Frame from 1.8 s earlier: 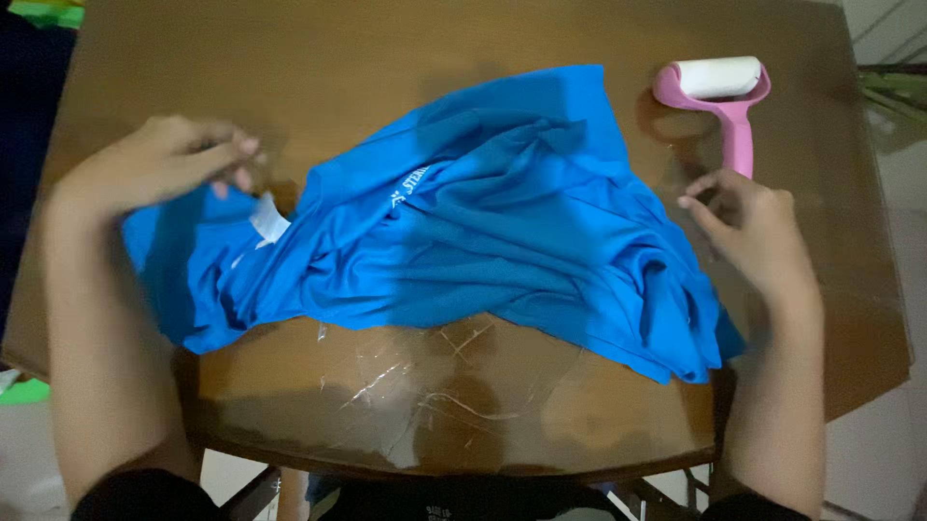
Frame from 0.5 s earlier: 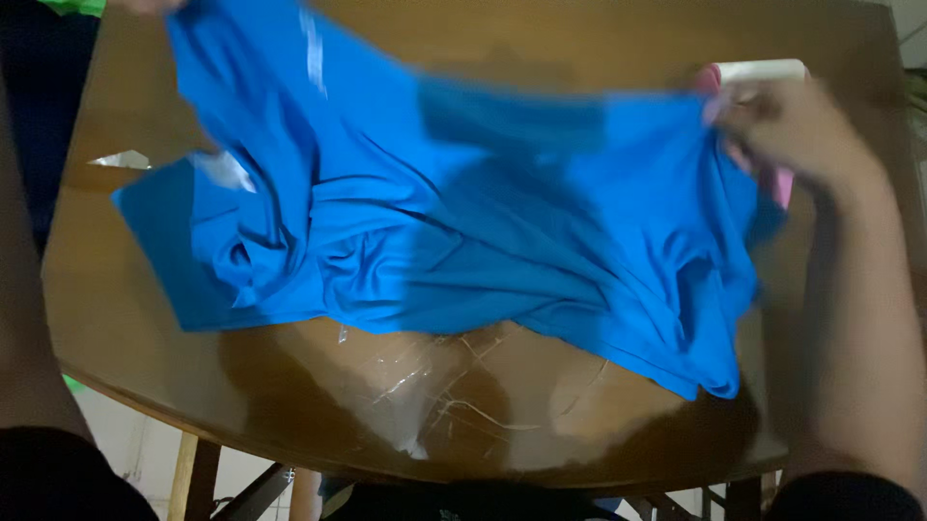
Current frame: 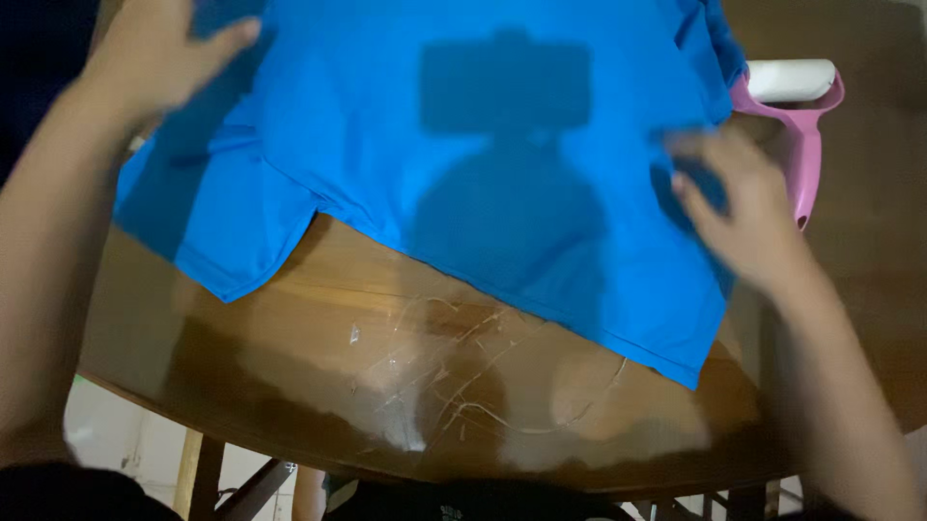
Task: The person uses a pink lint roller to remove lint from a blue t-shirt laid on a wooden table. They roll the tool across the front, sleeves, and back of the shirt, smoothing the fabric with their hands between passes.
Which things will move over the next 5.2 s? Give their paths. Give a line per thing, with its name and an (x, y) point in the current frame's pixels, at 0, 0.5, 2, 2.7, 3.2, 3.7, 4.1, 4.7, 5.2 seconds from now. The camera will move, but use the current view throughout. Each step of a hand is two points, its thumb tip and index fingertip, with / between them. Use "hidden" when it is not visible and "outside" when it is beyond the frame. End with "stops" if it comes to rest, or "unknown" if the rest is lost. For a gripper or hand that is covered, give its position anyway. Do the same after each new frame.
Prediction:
blue t-shirt: (456, 130) (452, 139) (457, 192) (476, 189) (486, 188) (485, 178) (474, 158) (469, 145) (474, 144)
pink lint roller: (797, 114) (797, 114) (797, 114) (858, 179) (870, 184) (870, 184) (870, 184) (857, 165) (903, 199)
left hand: (245, 31)/outside (173, 194)/(156, 206) (149, 271)/(98, 274) (327, 102)/(286, 51) outside outside (349, 7)/outside (166, 138)/(121, 119) (193, 263)/(176, 264)
right hand: (681, 184)/(673, 147) (696, 302)/(713, 303) (814, 274)/(883, 244) (833, 245)/(833, 225) (731, 97)/(759, 86) (789, 8)/outside (716, 33)/(751, 2) (809, 199)/(825, 170) (811, 295)/(816, 304)

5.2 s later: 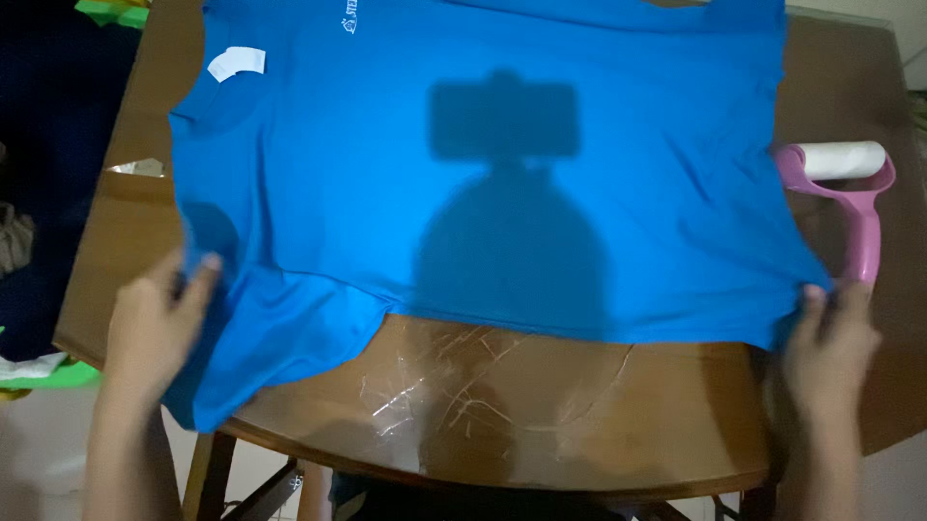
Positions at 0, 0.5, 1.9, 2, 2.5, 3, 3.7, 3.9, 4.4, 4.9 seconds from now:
blue t-shirt: (478, 159) (479, 163) (475, 183) (473, 183) (478, 183) (477, 187) (483, 183) stops
pink lint roller: (850, 197) (850, 197) (850, 197) (850, 197) (850, 197) (850, 197) (882, 202) (875, 195) (769, 165) (440, 165)
left hand: (217, 264)/(199, 267) (164, 308)/(165, 327) (339, 140)/(316, 92) (332, 135)/(309, 88) (318, 209)/(287, 144) (450, 350)/(461, 280) (263, 242)/(214, 216) (317, 182)/(290, 134) (322, 140)/(292, 80) (316, 142)/(291, 86)
right hand: (804, 296)/(810, 306) (820, 320)/(833, 327) (777, 171)/(783, 142) (773, 171)/(784, 138) (716, 208)/(741, 164) (585, 322)/(581, 264) (849, 225)/(874, 212) (847, 213)/(867, 203) (775, 213)/(791, 197) (476, 191)/(496, 176)

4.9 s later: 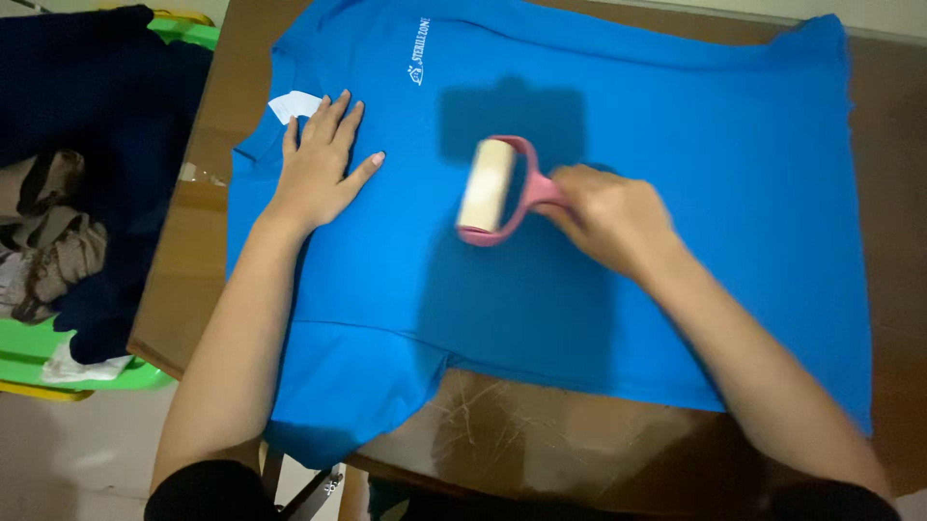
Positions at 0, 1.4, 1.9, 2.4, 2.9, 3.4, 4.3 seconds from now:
pink lint roller: (524, 190) (479, 180) (606, 194) (421, 145) (514, 154) (485, 158) (645, 194)
left hand: (380, 159)/(358, 105) (348, 143)/(348, 101) (344, 136)/(346, 108) (294, 112)/(279, 69) (374, 159)/(377, 120) (375, 163)/(379, 118) (381, 162)/(383, 119)
right hand: (541, 211)/(562, 197) (527, 179)/(505, 160) (630, 216)/(657, 214) (459, 139)/(455, 121) (534, 132)/(564, 141) (508, 143)/(525, 173) (660, 191)/(691, 207)

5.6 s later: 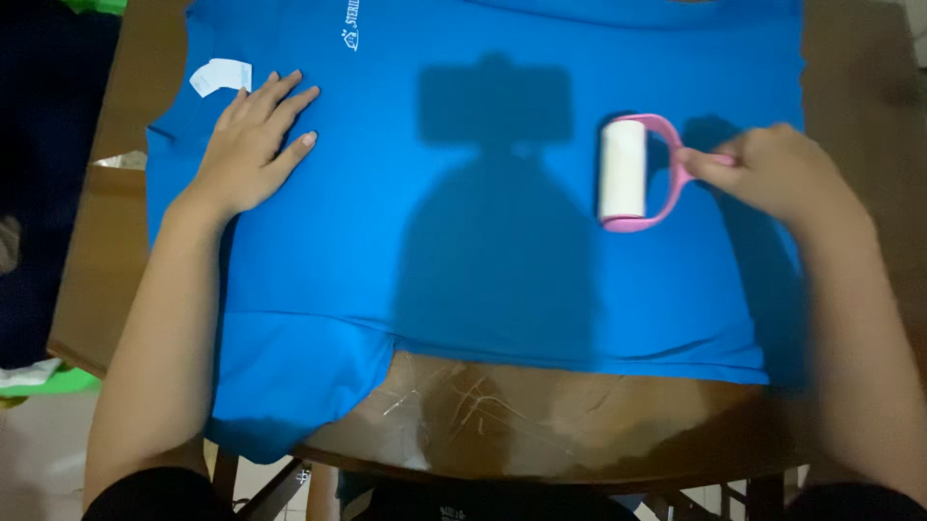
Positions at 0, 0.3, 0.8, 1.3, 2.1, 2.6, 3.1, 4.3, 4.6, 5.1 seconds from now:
pink lint roller: (671, 169) (692, 171) (842, 212) (621, 176) (546, 207) (328, 184) (496, 207) (729, 254) (711, 246) (670, 243)
left hand: (314, 138)/(314, 91) (316, 140)/(316, 92) (309, 143)/(311, 94) (263, 142)/(268, 99) (261, 145)/(265, 99) (258, 149)/(260, 102) (261, 149)/(263, 100) (264, 147)/(266, 102) (265, 150)/(268, 106) (285, 230)/(264, 171)
right hand: (683, 167)/(717, 176) (708, 172)/(750, 170) (817, 228)/(868, 246) (633, 178)/(676, 168) (549, 199)/(606, 212) (329, 178)/(396, 183) (506, 212)/(558, 229) (747, 263)/(797, 278) (728, 257)/(769, 264) (681, 252)/(715, 260)

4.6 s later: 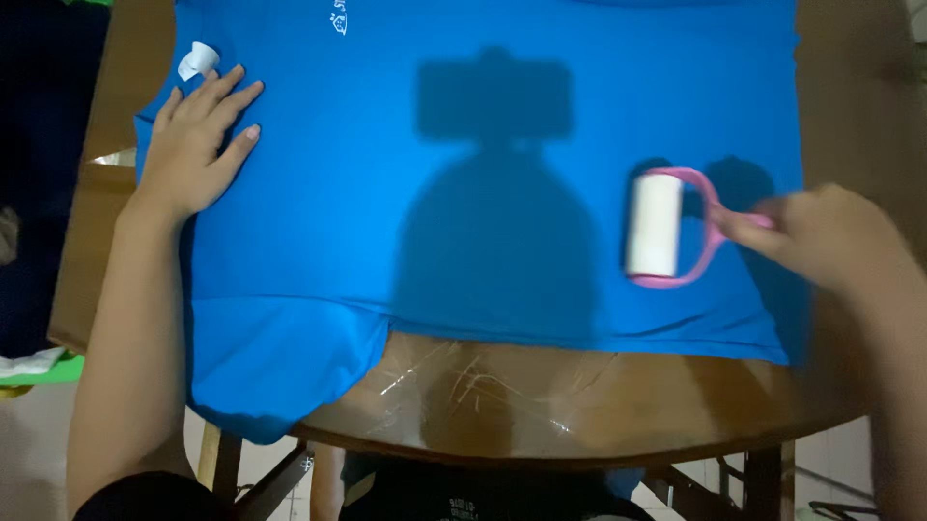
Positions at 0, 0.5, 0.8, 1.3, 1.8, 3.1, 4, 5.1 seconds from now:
pink lint roller: (704, 224) (662, 222) (798, 248) (607, 226) (407, 238) (681, 280) (737, 296) (827, 317)
left hand: (255, 134)/(257, 89) (277, 213)/(255, 155) (211, 224)/(182, 169) (210, 219)/(180, 165) (216, 226)/(177, 169) (202, 220)/(174, 174) (207, 221)/(179, 175) (210, 221)/(182, 175)
right hand: (720, 235)/(762, 241) (673, 229)/(708, 237) (816, 254)/(852, 273) (614, 233)/(648, 229) (411, 241)/(472, 256) (694, 287)/(740, 303) (753, 311)/(794, 306) (837, 327)/(886, 333)

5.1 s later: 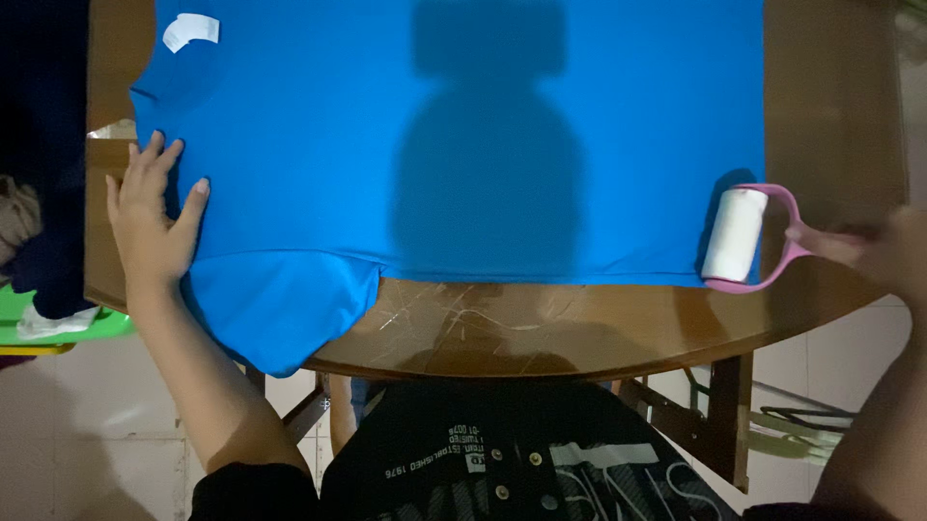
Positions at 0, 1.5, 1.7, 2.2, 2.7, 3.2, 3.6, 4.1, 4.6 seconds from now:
pink lint roller: (784, 240) (301, 197) (199, 192) (345, 203) (598, 191) (541, 192) (642, 202) (698, 205) (689, 48)
left hand: (211, 183)/(180, 142) (144, 177)/(126, 147) (78, 178)/(108, 151) (166, 180)/(138, 147) (176, 182)/(143, 146) (299, 171)/(245, 115) (410, 151)/(394, 82) (368, 105)/(337, 50) (355, 98)/(320, 44)
right hand: (790, 247)/(836, 251) (333, 212)/(305, 192) (237, 212)/(196, 185) (403, 224)/(350, 201) (661, 208)/(613, 186) (599, 204)/(557, 190) (700, 233)/(653, 198) (699, 260)/(719, 203) (680, 95)/(698, 38)

